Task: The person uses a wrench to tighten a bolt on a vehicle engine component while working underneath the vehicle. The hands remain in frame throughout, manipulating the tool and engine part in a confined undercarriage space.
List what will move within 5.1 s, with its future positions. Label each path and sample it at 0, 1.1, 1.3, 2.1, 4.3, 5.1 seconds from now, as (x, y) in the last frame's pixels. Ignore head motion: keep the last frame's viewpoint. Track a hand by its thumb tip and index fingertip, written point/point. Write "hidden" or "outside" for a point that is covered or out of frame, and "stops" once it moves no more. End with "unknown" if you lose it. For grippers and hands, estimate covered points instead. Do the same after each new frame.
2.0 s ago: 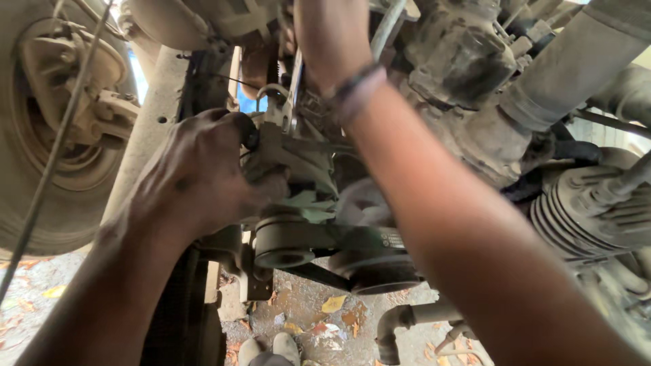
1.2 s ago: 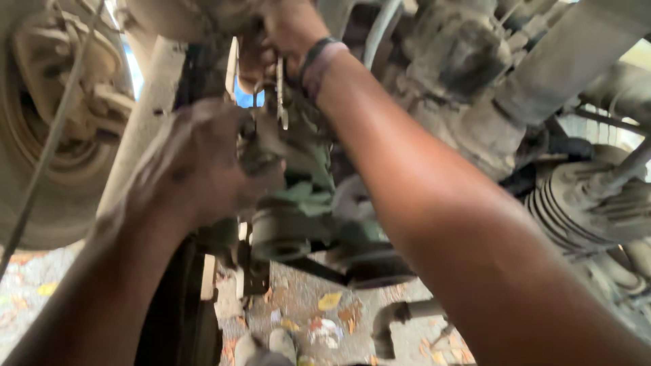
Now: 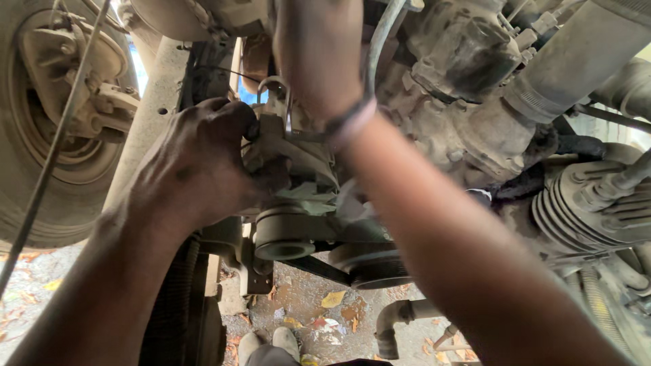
silver open-ended wrench: (290, 102) (299, 96) (301, 94) (309, 82) (302, 84) (300, 71)
left hand: (292, 178)/(271, 142) (292, 175)/(256, 120) (284, 179)/(247, 142) (292, 179)/(259, 145) (250, 114)/(240, 132) (253, 112)/(242, 136)
right hand: (294, 5)/(287, 3) outside unknown

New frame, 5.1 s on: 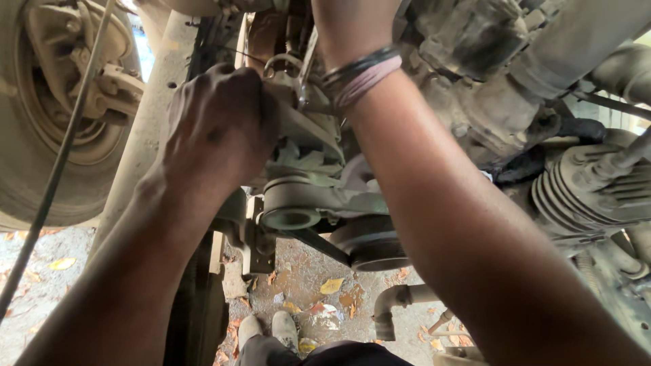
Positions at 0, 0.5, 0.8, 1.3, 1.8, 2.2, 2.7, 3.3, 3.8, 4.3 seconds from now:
silver open-ended wrench: (309, 53) (309, 58) (307, 53) (300, 51) (309, 43) (309, 39) (305, 43) (299, 46) (292, 61) (345, 23)
left hand: (267, 85)/(255, 109) (266, 86)/(257, 113) (262, 92)/(257, 120) (264, 86)/(253, 109) (267, 80)/(257, 106) (265, 84)/(256, 111) (272, 80)/(258, 107) (273, 85)/(258, 102) (270, 77)/(255, 104) (296, 95)/(278, 79)
right hand: (334, 5)/(335, 10) (320, 15)/(322, 18) (314, 10)/(315, 12) (307, 10)/(309, 12) (318, 6)/(320, 9) outside outside outside outside outside

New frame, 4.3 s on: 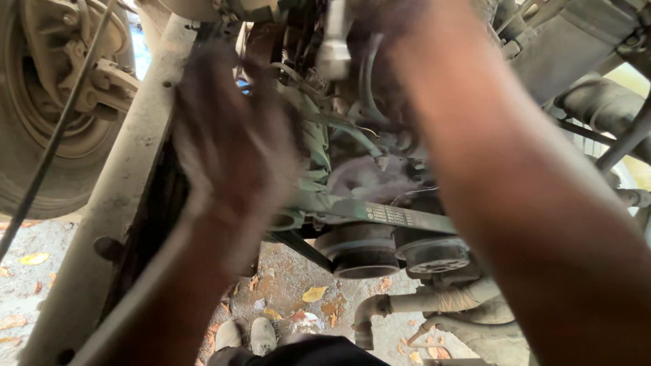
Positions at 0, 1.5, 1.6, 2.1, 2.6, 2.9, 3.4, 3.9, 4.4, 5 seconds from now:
silver open-ended wrench: (335, 36) (413, 204) (410, 205) (476, 259) (421, 271) (404, 283) (386, 267) (385, 266) (481, 229) (299, 55)
left hand: (286, 99)/(269, 82) (401, 217)/(380, 208) (396, 217)/(379, 209) (402, 209)/(404, 207) (404, 213)/(402, 208) (401, 196)/(396, 191) (412, 190)/(400, 185) (427, 202)/(409, 192) (490, 262)/(447, 231) (310, 81)/(292, 118)
right hand: outside/(410, 3) (396, 220)/(392, 203) (397, 221)/(393, 203) (443, 233)/(439, 231) (405, 249)/(399, 251) (424, 236)/(417, 247) (403, 223)/(399, 237) (406, 222)/(400, 232) (571, 198)/(532, 215) (406, 186)/(401, 195)

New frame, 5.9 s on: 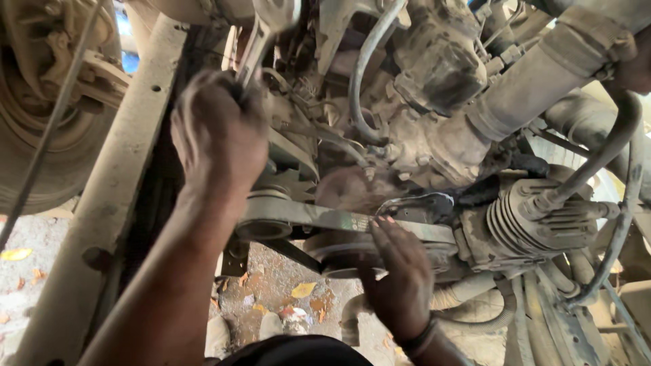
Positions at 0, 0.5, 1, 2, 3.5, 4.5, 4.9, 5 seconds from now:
silver open-ended wrench: (252, 56) (232, 56) (240, 44) (281, 9) (277, 29) (253, 34) (245, 47) (248, 66)
left hand: (248, 85)/(242, 109) (242, 76)/(240, 121) (249, 67)/(245, 114) (307, 44)/(294, 78) (259, 98)/(246, 105) (256, 88)/(233, 98) (244, 88)/(239, 109) (245, 87)/(242, 107)
right hand: (364, 253)/(373, 220) (371, 245)/(374, 222) (366, 229)/(374, 218) outside outside outside (249, 13)/(255, 5) (243, 25)/(245, 36)

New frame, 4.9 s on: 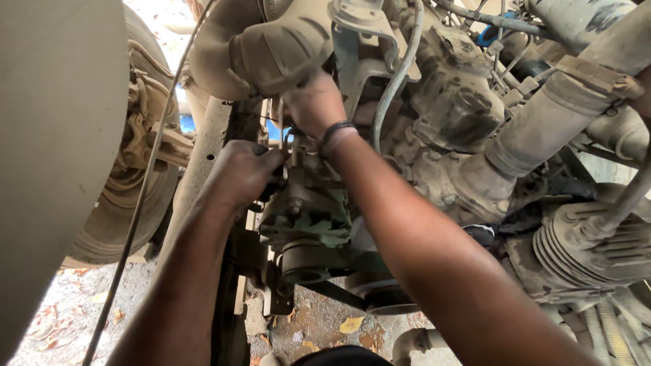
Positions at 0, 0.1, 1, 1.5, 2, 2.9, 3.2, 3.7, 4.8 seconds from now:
silver open-ended wrench: (281, 120) (284, 134) (329, 103) (346, 142) (368, 148) (352, 155) (330, 167) (277, 235) (288, 132)
left hand: (282, 155)/(279, 171) (283, 153)/(281, 169) (278, 185)/(269, 187) (285, 181)/(279, 180) (286, 188)/(283, 187) (283, 169)/(270, 190) (278, 166)/(271, 183) (274, 171)/(276, 166) (274, 171)/(270, 159)
right hand: (282, 95)/(286, 86) (278, 104)/(280, 111) (330, 81)/(329, 61) (348, 142)/(350, 126) (381, 139)/(383, 122) (366, 152)/(366, 136) (339, 169)/(339, 154) (271, 287)/(267, 259) (287, 109)/(282, 117)

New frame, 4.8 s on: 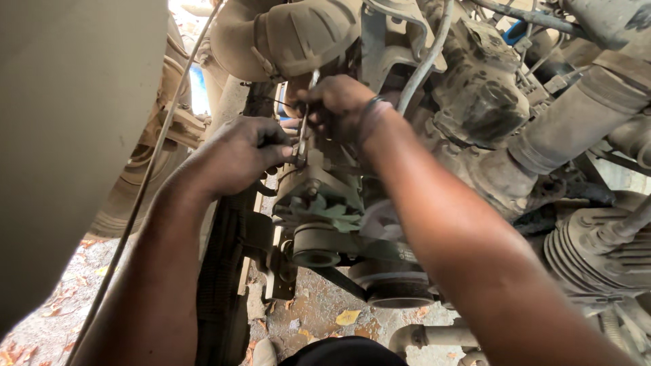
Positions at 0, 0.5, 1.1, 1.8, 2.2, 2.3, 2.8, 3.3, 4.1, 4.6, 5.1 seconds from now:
silver open-ended wrench: (307, 114) (308, 102) (370, 108) (337, 97) (338, 104) (337, 105) (329, 117) (345, 96) (354, 112) (333, 121) (356, 92)
left hand: (293, 150)/(289, 139) (297, 134)/(284, 125) (309, 139)/(296, 151) (303, 143)/(310, 136) (301, 143)/(310, 135) (301, 143)/(311, 135) (304, 141)/(307, 145) (296, 136)/(308, 142) (298, 139)/(305, 143) stops
right hand: (308, 91)/(302, 98) (306, 63)/(300, 76) (361, 101)/(361, 92) (334, 71)/(335, 58) (352, 22)/(348, 31) (348, 28)/(339, 42) (327, 63)/(327, 67) outside/(348, 24) (386, 16)/(375, 44) (323, 58)/(324, 66) outside/(366, 24)

